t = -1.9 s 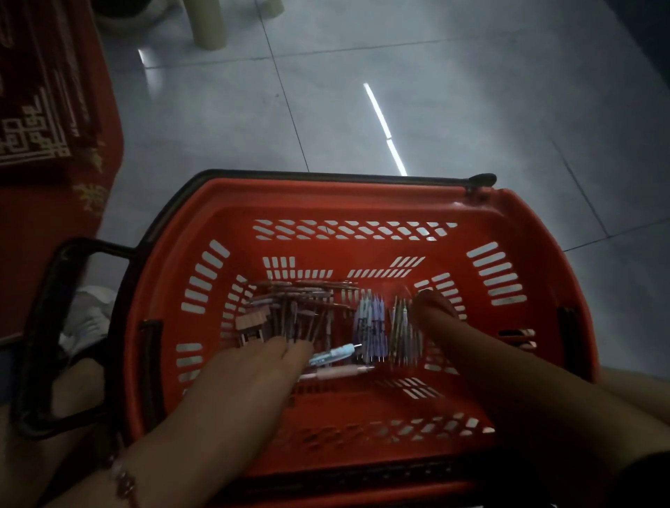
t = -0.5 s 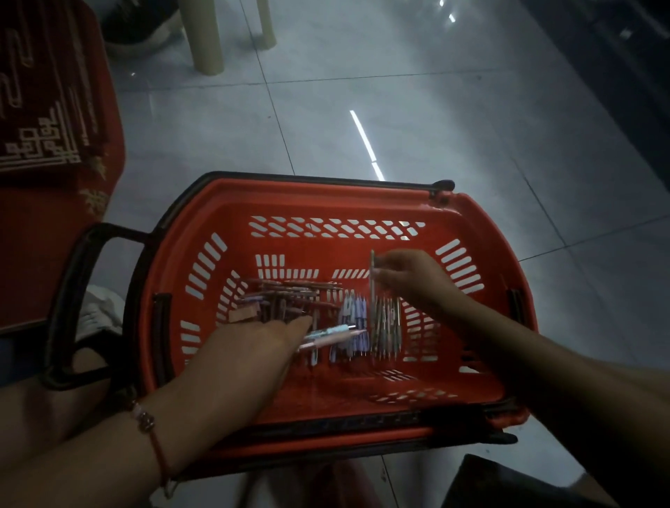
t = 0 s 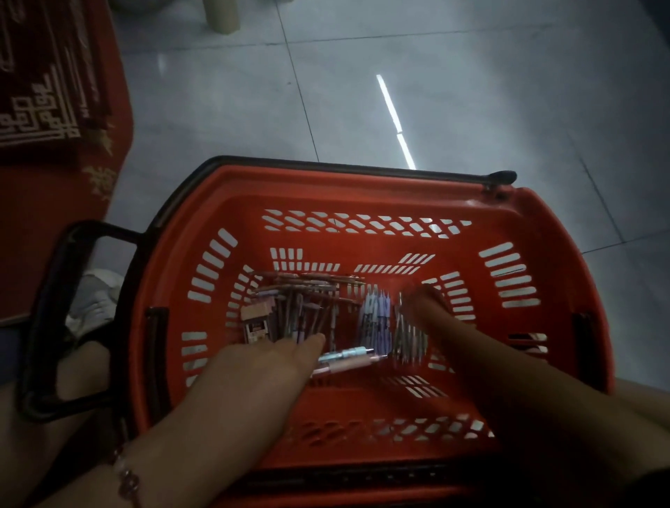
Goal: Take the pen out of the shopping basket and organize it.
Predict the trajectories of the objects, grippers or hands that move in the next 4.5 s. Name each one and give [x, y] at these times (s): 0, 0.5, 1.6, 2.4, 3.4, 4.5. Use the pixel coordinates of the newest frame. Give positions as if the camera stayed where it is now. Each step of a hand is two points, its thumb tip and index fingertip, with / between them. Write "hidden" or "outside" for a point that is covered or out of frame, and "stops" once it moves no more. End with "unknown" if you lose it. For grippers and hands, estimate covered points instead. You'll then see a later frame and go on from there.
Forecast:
light blue pen: hidden [342, 351] [402, 336] hidden hidden hidden
pale pink pen: hidden [345, 362] [333, 354] [307, 363] [360, 377] hidden

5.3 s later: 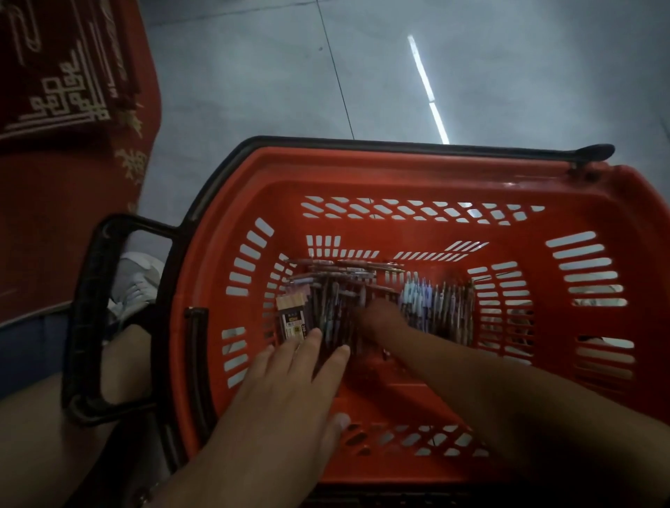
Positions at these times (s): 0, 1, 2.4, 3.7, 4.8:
olive pen with white label: hidden hidden [330, 312] [330, 327] [330, 332]
left hand: [360, 397]/[358, 318] [360, 402]/[357, 325] [385, 306]/[381, 328] [349, 326]/[355, 325] [350, 331]/[358, 331]
right hand: [355, 313]/[362, 321] [343, 320]/[349, 322] [431, 411]/[403, 374] [432, 314]/[439, 303] [428, 313]/[438, 313]

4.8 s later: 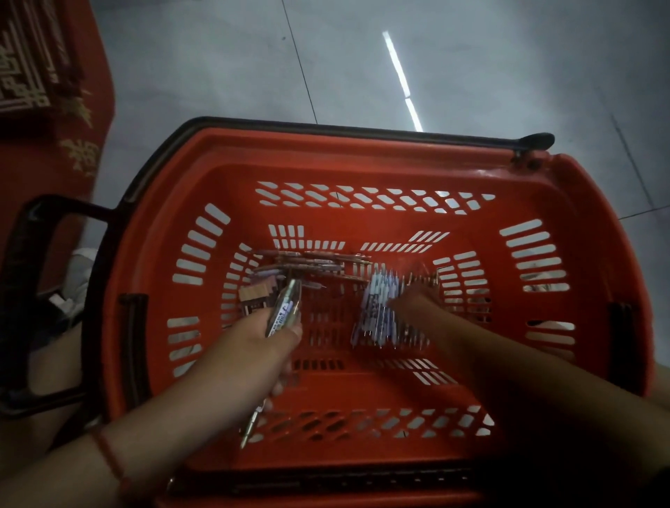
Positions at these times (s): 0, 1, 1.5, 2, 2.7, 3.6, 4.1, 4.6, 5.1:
lavender pen: hidden [302, 371] [295, 365] [289, 368] [326, 372] [431, 286] [410, 293] hidden hidden
olive pen with white label: [281, 317] [318, 305] [316, 307] [307, 312] [323, 309] [325, 306] [325, 316] [314, 322] [321, 302]
olive green pen: [259, 403] [405, 325] [427, 283] hidden hidden hidden hidden hidden hidden
left hand: [301, 316]/[309, 315] [357, 305]/[358, 312] [346, 306]/[348, 321] [330, 308]/[334, 326] [353, 298]/[358, 326] [327, 293]/[343, 324] [322, 301]/[338, 326] [311, 311]/[327, 334] [328, 306]/[331, 321]
right hand: [392, 300]/[402, 300] [400, 335]/[377, 326] [425, 298]/[428, 296] [416, 303]/[418, 305] [332, 364]/[325, 377] [432, 303]/[418, 295] [402, 294]/[410, 272] [386, 311]/[390, 305] [349, 309]/[353, 320]

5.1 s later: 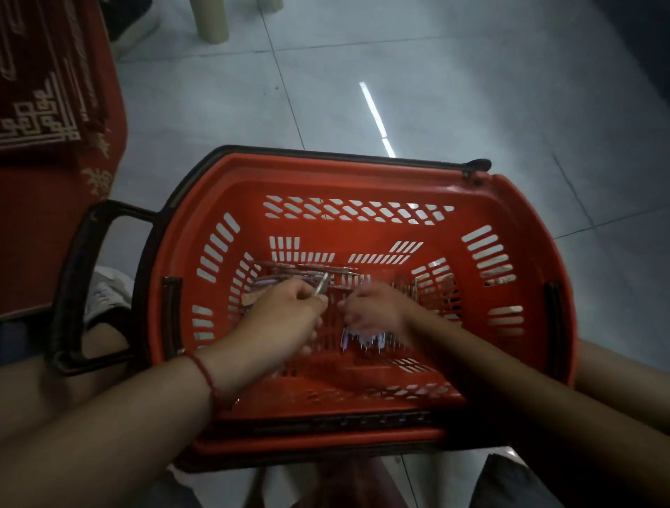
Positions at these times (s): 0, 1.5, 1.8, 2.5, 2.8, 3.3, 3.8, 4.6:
pair of translucent pink pens: hidden hidden hidden hidden hidden [350, 344] [414, 396] [462, 277]
translucent pink pen: hidden hidden hidden hidden hidden hidden [290, 163] [335, 251]
light blue pen: hidden hidden hidden hidden hidden [333, 281] [311, 200] hidden
pale pink pen: hidden hidden hidden hidden hidden [319, 265] [295, 171] [337, 264]
left hand: [326, 291]/[328, 303] [319, 344]/[315, 290] [295, 383]/[282, 344] [310, 355]/[308, 300] [308, 351]/[308, 299] [329, 260]/[331, 279] [313, 158]/[332, 175] [342, 268]/[335, 273]
right hand: [341, 303]/[345, 311] [412, 312]/[413, 312] [374, 298]/[373, 294] [308, 295]/[303, 275] [299, 284]/[293, 265] [311, 305]/[289, 299] [374, 338]/[347, 329] [486, 227]/[448, 265]

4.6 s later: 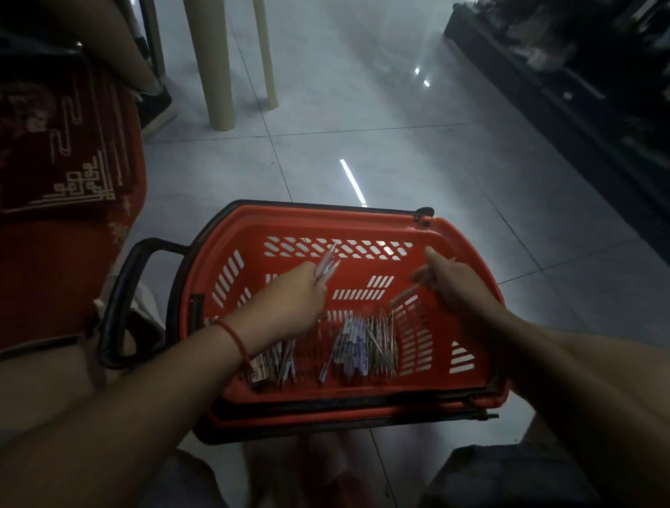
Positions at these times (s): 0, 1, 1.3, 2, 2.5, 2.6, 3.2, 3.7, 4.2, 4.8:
translucent pink pen: [323, 266] [330, 329] [330, 331] [345, 323] [358, 317] [372, 299] [371, 294] hidden hidden hidden
light blue pen: hidden hidden hidden hidden [352, 308] [320, 285] hidden hidden hidden [389, 305]
pale pink pen: [326, 275] hidden hidden hidden hidden [320, 292] [337, 284] [329, 314] [329, 310] [362, 291]
left hand: [329, 277]/[324, 283] [317, 331]/[325, 327] [315, 335]/[326, 327] [323, 320]/[336, 317] [310, 316]/[345, 287] [282, 311]/[315, 274] [344, 288]/[327, 291] [324, 312]/[325, 309] [312, 305]/[327, 301] [365, 288]/[362, 287]

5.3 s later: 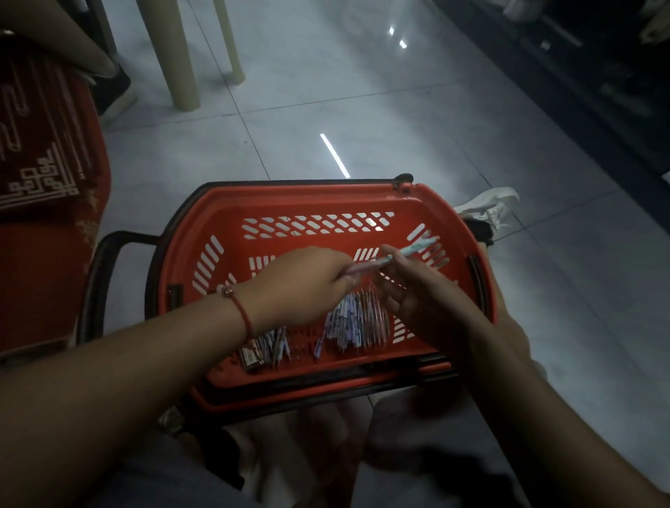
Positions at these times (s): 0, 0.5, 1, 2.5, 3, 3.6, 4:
light blue pen: [403, 252] [353, 289] hidden hidden hidden hidden hidden
pale pink pen: [357, 268] [299, 277] [296, 316] [332, 292] hidden hidden hidden
left hand: [362, 273]/[347, 289] [295, 276]/[286, 279] [295, 308]/[290, 310] [318, 276]/[316, 266] [321, 302]/[313, 273] [293, 323]/[287, 290] [286, 330]/[283, 295]
right hand: [390, 256]/[377, 249] [349, 302]/[352, 303] [332, 312]/[334, 315] [353, 309]/[345, 311] [380, 313]/[385, 314] [332, 303]/[333, 303] [273, 310]/[274, 289]

